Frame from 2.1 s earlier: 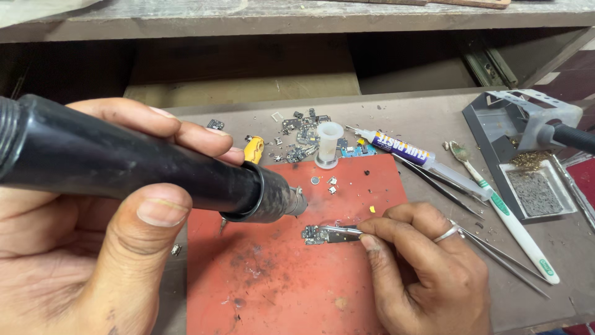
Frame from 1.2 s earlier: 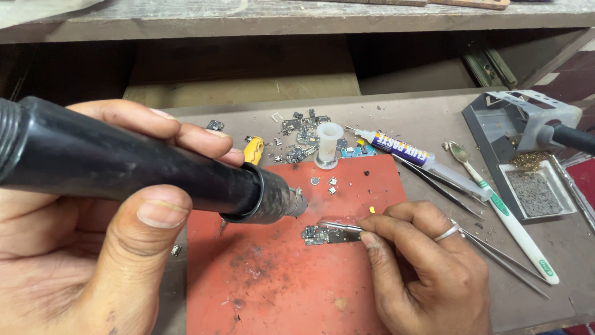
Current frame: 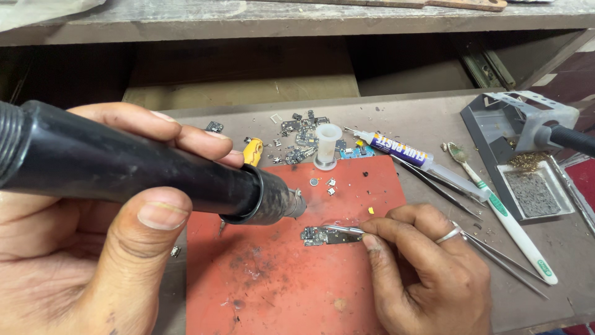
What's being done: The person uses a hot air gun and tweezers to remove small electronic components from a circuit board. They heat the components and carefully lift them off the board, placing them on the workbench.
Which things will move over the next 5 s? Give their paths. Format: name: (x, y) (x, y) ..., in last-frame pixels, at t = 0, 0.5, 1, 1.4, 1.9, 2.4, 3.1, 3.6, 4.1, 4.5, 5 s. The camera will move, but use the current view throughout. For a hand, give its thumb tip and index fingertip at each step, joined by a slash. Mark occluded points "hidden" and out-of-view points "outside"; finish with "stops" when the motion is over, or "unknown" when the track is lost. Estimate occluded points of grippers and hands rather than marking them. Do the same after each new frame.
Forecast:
black hot air gun: (153, 170) (153, 170) (165, 173) (192, 141) (229, 139) (233, 135) (222, 135) (219, 133) (231, 143) stops
left hand: (187, 176)/(160, 127) (191, 170)/(161, 127) (197, 185)/(172, 127) (256, 184)/(221, 110) (290, 181)/(259, 109) (290, 180)/(260, 104) (286, 177)/(252, 104) (283, 179)/(252, 106) (287, 187)/(257, 111) stops

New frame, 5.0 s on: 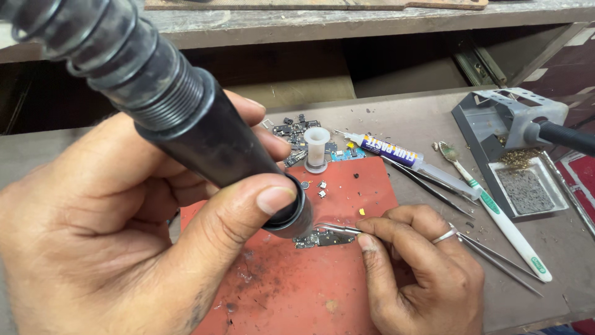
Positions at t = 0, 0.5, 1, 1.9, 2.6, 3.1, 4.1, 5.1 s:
black hot air gun: (217, 143) (220, 148) (205, 141) (203, 154) (174, 140) (193, 154) (192, 152) (202, 150)
left hand: (277, 186)/(245, 116) (275, 189)/(243, 118) (271, 187)/(239, 114) (263, 187)/(228, 116) (249, 184)/(213, 112) (257, 189)/(223, 120) (259, 189)/(223, 118) (262, 190)/(229, 119)

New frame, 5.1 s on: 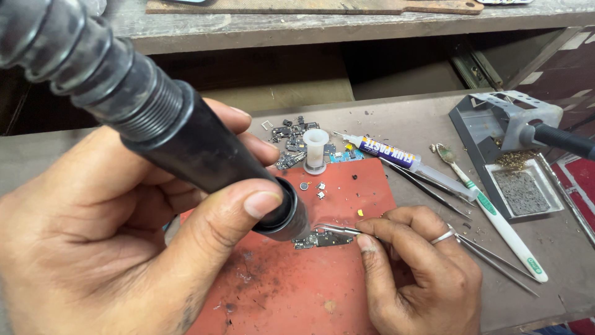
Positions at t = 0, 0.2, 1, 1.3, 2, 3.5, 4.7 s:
black hot air gun: (206, 153) (209, 154) (202, 148) (201, 146) (207, 147) (212, 153) (222, 155)
left hand: (264, 192)/(233, 122) (267, 192)/(233, 122) (264, 193)/(232, 124) (264, 189)/(232, 124) (270, 190)/(239, 122) (268, 190)/(237, 124) (275, 196)/(245, 127)

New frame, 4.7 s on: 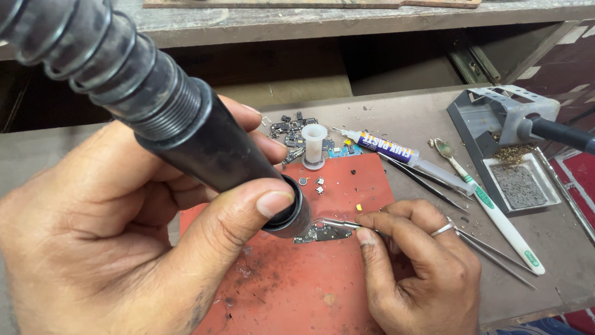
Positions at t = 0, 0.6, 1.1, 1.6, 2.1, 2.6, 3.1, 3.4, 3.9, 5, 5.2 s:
black hot air gun: (218, 149) (216, 147) (214, 148) (212, 148) (217, 151) (203, 150) (201, 149) (199, 150) (198, 151) (194, 152) (190, 152)
left hand: (273, 190)/(240, 119) (273, 188)/(240, 116) (273, 191)/(240, 118) (269, 190)/(237, 118) (272, 191)/(240, 119) (262, 194)/(230, 119) (265, 196)/(229, 117) (263, 196)/(227, 117) (264, 196)/(229, 120) (260, 197)/(225, 120) (255, 196)/(219, 122)
right hand: (364, 230)/(367, 216) (364, 231)/(366, 216) (362, 231)/(365, 216) (362, 232)/(365, 217) (361, 232)/(362, 218) (357, 232)/(358, 221) stops

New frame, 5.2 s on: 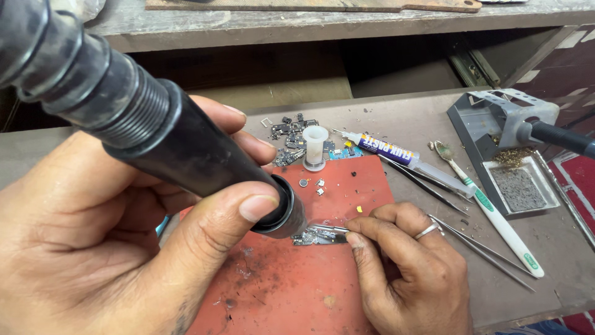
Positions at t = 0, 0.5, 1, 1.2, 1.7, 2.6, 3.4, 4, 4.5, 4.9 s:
black hot air gun: (194, 153) (114, 124) (128, 121) (137, 124) (131, 122) (159, 139) (164, 141) (140, 132) (142, 136) (149, 136)
left hand: (258, 197)/(223, 124) (167, 124)/(114, 65) (186, 135)/(145, 76) (192, 135)/(151, 78) (190, 135)/(149, 77) (220, 161)/(187, 101) (222, 164)/(192, 102) (208, 154)/(177, 94) (211, 156)/(176, 98) (216, 161)/(182, 101)

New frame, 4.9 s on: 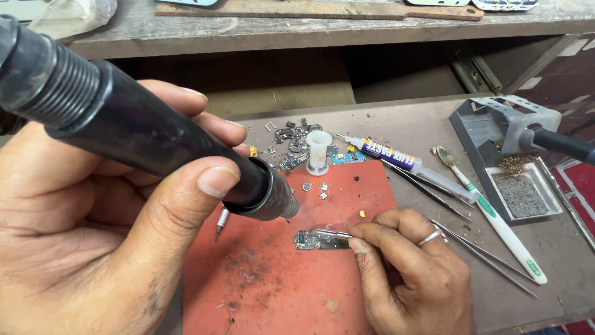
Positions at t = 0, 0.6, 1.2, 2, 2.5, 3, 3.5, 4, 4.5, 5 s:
black hot air gun: (158, 140) (152, 144) (154, 147) (169, 151) (165, 146) (176, 147) (162, 149) (158, 150) (165, 153) (160, 153)
curved-tip metal tweezers: (348, 234) (350, 233) (362, 261) (375, 251) (398, 232) (418, 214) (390, 209) stops
left hand: (223, 164)/(191, 104) (221, 164)/(187, 105) (222, 168)/(190, 111) (237, 175)/(197, 113) (237, 173)/(197, 108) (242, 172)/(204, 108) (232, 175)/(197, 114) (229, 174)/(190, 111) (236, 180)/(196, 116) (233, 179)/(193, 115)
right hand: (359, 240)/(359, 227) (361, 239)/(363, 225) (372, 263)/(377, 248) (388, 254)/(390, 241) (415, 240)/(418, 224) (433, 223)/(438, 204) (403, 214)/(403, 201) (402, 217)/(404, 203) (401, 217)/(403, 202) (404, 218)/(398, 203)

